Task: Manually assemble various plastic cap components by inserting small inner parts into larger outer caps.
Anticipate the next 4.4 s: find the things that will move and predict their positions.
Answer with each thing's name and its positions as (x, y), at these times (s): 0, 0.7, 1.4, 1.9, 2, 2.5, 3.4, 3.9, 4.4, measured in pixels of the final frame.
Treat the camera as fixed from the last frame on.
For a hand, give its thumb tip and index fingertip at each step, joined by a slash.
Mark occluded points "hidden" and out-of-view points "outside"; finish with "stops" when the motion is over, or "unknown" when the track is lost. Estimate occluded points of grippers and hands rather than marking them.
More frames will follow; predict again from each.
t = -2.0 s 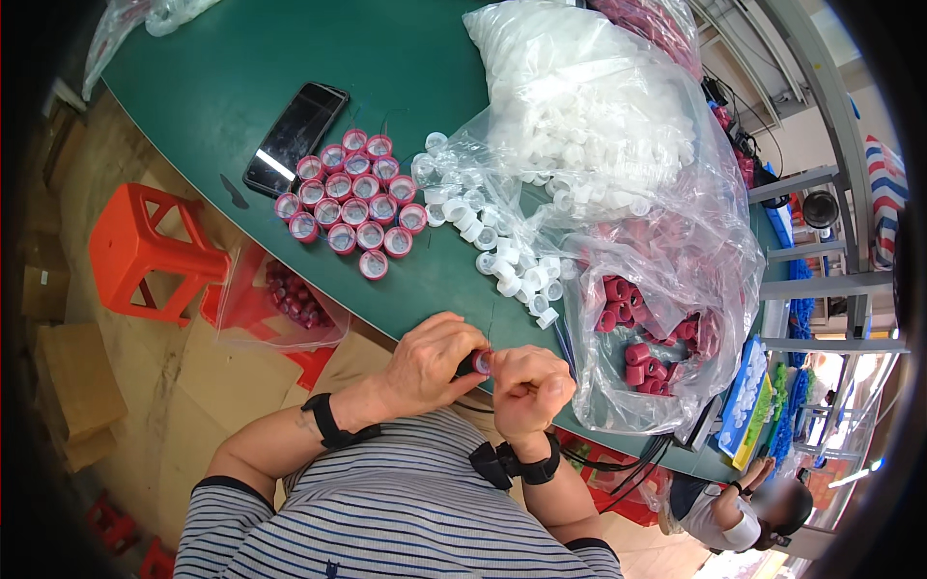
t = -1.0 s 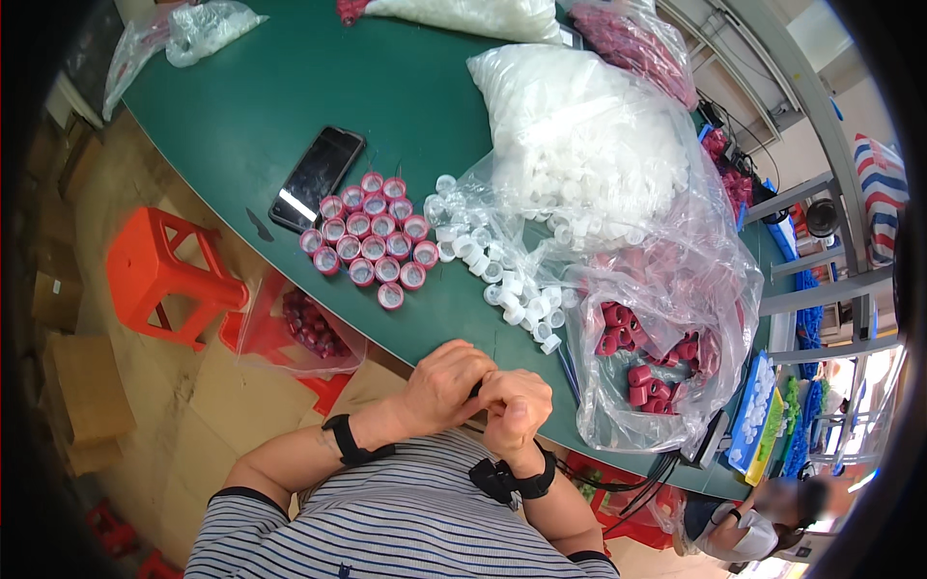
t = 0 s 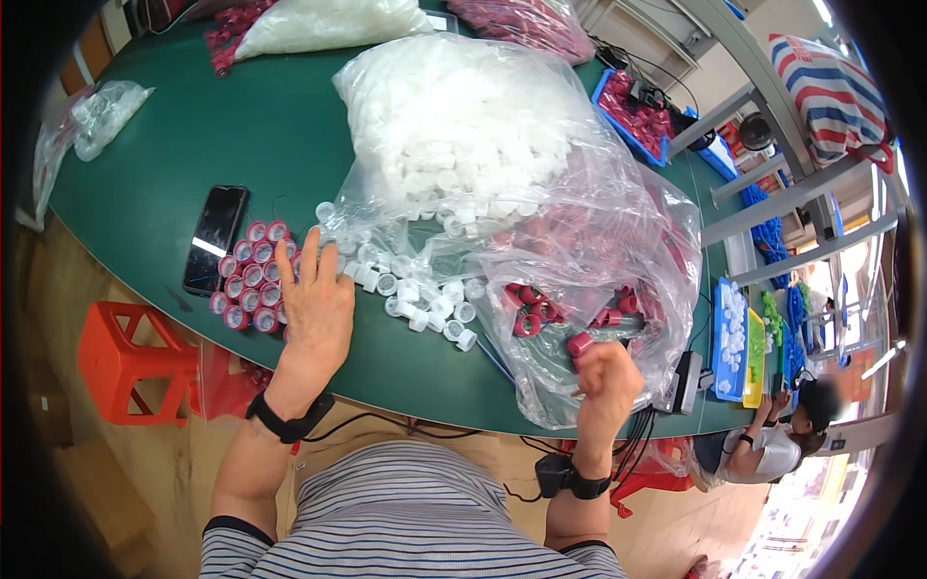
red outer cap: (579, 346) (524, 361) (448, 385) hidden hidden hidden hidden hidden hidden
white plastic insert: hidden (435, 391) (391, 384) (384, 381) (384, 380) (392, 375) (408, 367) (423, 374) (421, 376)
left hand: (342, 292)/(337, 287) (450, 398)/(447, 388) (425, 373)/(425, 366) (418, 371)/(418, 373) (420, 371)/(420, 376) (407, 357)/(414, 363) (402, 359)/(421, 346) (414, 370)/(426, 359) (415, 373)/(426, 361)
right hand: (628, 366)/(586, 368) (509, 375)/(531, 353) (442, 399)/(455, 367) (435, 383)/(437, 368) (431, 383)/(434, 372) (434, 377)/(439, 374) stops

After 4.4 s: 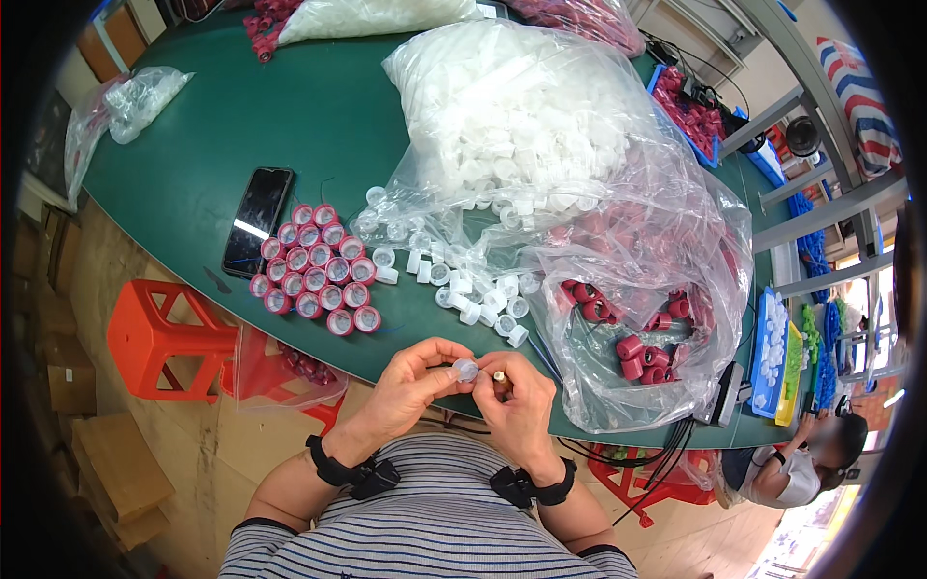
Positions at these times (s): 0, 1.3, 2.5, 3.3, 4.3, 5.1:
wooden-handled pick tool: (500, 382) (499, 388) (504, 382) (515, 376) (522, 382) (496, 382)
left hand: (459, 368)/(471, 355) (466, 381)/(471, 366) (471, 379)/(479, 365) (483, 372)/(490, 360) (458, 367)/(468, 353) (457, 371)/(467, 357)
right hand: (480, 373)/(486, 372) (478, 379)/(482, 374) (483, 375)/(485, 367) (496, 369)/(495, 365) (495, 369)/(504, 349) (483, 376)/(483, 368)

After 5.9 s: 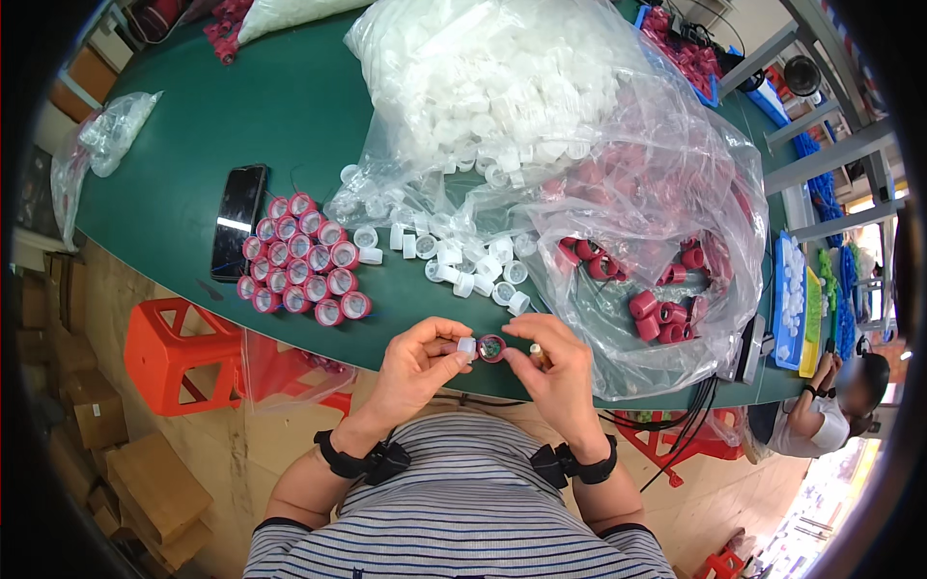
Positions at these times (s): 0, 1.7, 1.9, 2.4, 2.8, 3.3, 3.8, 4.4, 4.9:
wooden-handled pick tool: (536, 352) (496, 354) (497, 347) (499, 358) (499, 355) (500, 360) (504, 358) stops
red outer cap: (491, 347) hidden hidden hidden hidden hidden (461, 354) (468, 365) (476, 363)
white plastic insert: (466, 347) (462, 354) (464, 348) (467, 357) (470, 354) (473, 356) (484, 356) stops
left hand: (465, 356)/(469, 336) (458, 354)/(467, 342) (460, 350)/(468, 337) (463, 358)/(472, 340) (468, 354)/(477, 339) (470, 356)/(478, 341) (482, 357)/(482, 343) (490, 362)/(485, 345) (495, 360)/(490, 342)
right hand: (507, 352)/(507, 329) (480, 354)/(486, 349) (481, 349)/(488, 346) (480, 356)/(486, 353) (478, 351)/(486, 349) (483, 357)/(487, 349) (493, 359)/(495, 345) (497, 359)/(495, 345) (502, 358)/(498, 344)

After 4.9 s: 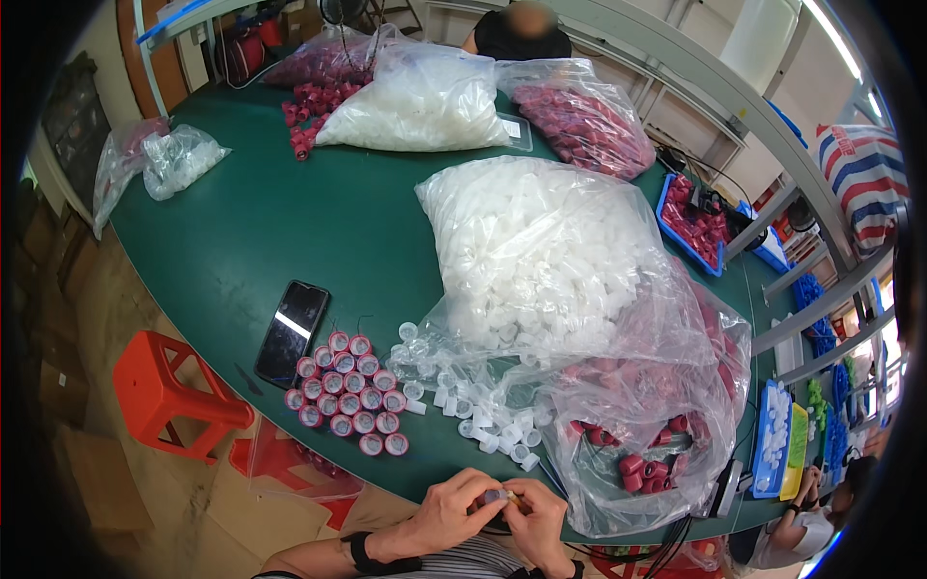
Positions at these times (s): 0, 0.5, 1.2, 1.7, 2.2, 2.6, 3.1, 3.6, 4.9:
left hand: (501, 499)/(499, 485) (502, 500)/(500, 486) (501, 505)/(500, 489) (498, 498)/(497, 482) (497, 502)/(499, 484) (494, 497)/(493, 484) (485, 489)/(496, 478) (482, 490)/(489, 486) (489, 504)/(495, 454)

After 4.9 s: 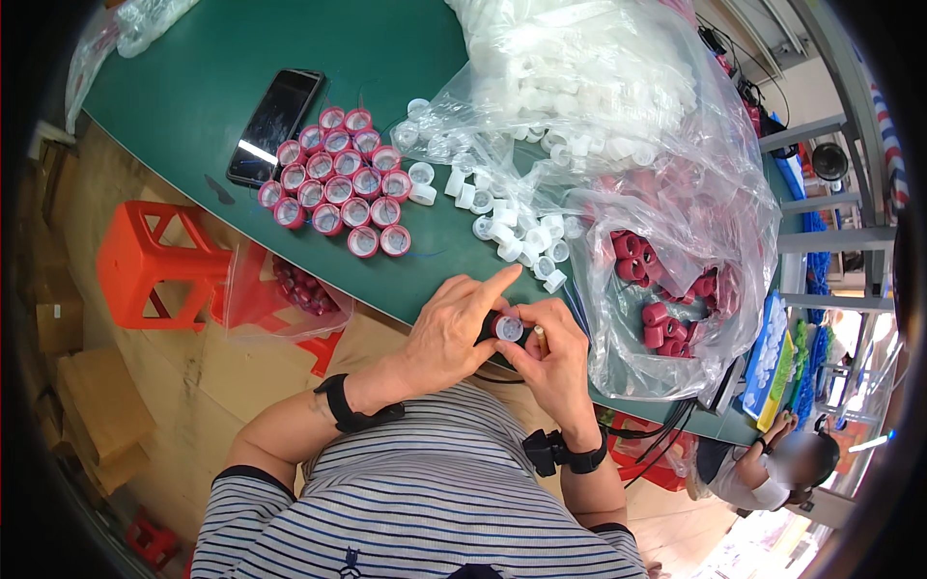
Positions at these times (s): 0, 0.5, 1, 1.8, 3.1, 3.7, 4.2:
wooden-handled pick tool: (540, 337) (551, 337) (551, 340) (553, 333) hidden (559, 337) (567, 338)
left hand: (499, 337)/(516, 266) (499, 340)/(517, 273) (501, 334)/(521, 270) (505, 334)/(525, 269) (505, 332)/(506, 316) stops
right hand: (501, 342)/(512, 310) (505, 342)/(520, 318) (506, 345)/(525, 322) (506, 342)/(515, 317) (568, 367)/(515, 368) (623, 326)/(550, 350) (643, 325)/(573, 350)

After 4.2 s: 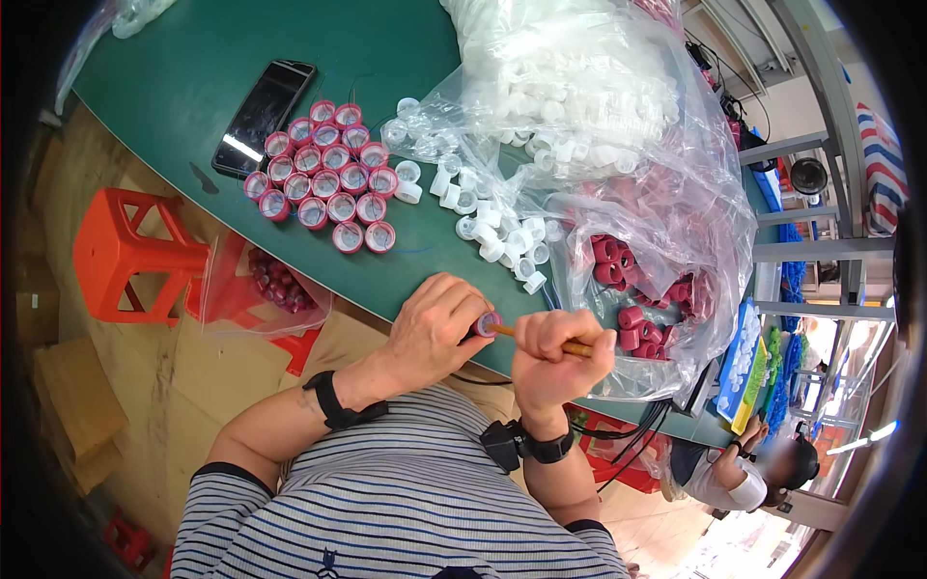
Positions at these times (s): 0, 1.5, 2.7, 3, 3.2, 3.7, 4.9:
wooden-handled pick tool: (547, 342) hidden hidden hidden (549, 316) (528, 319) (539, 318)
red outer cap: (487, 324) hidden hidden (472, 317) (469, 307) (465, 311) (461, 306)
white plastic insert: (490, 324) hidden hidden hidden (469, 307) (467, 311) (461, 306)
left hand: (483, 333)/(483, 314) (473, 332)/(473, 303) (468, 330)/(470, 304) (474, 324)/(469, 297) (471, 319)/(470, 287) (467, 324)/(467, 294) (459, 323)/(461, 294)
right hand: (622, 330)/(553, 354) (517, 324)/(466, 348) (525, 336)/(474, 346) (576, 320)/(493, 335) (639, 306)/(557, 334) (601, 311)/(518, 334) (624, 306)/(542, 326)

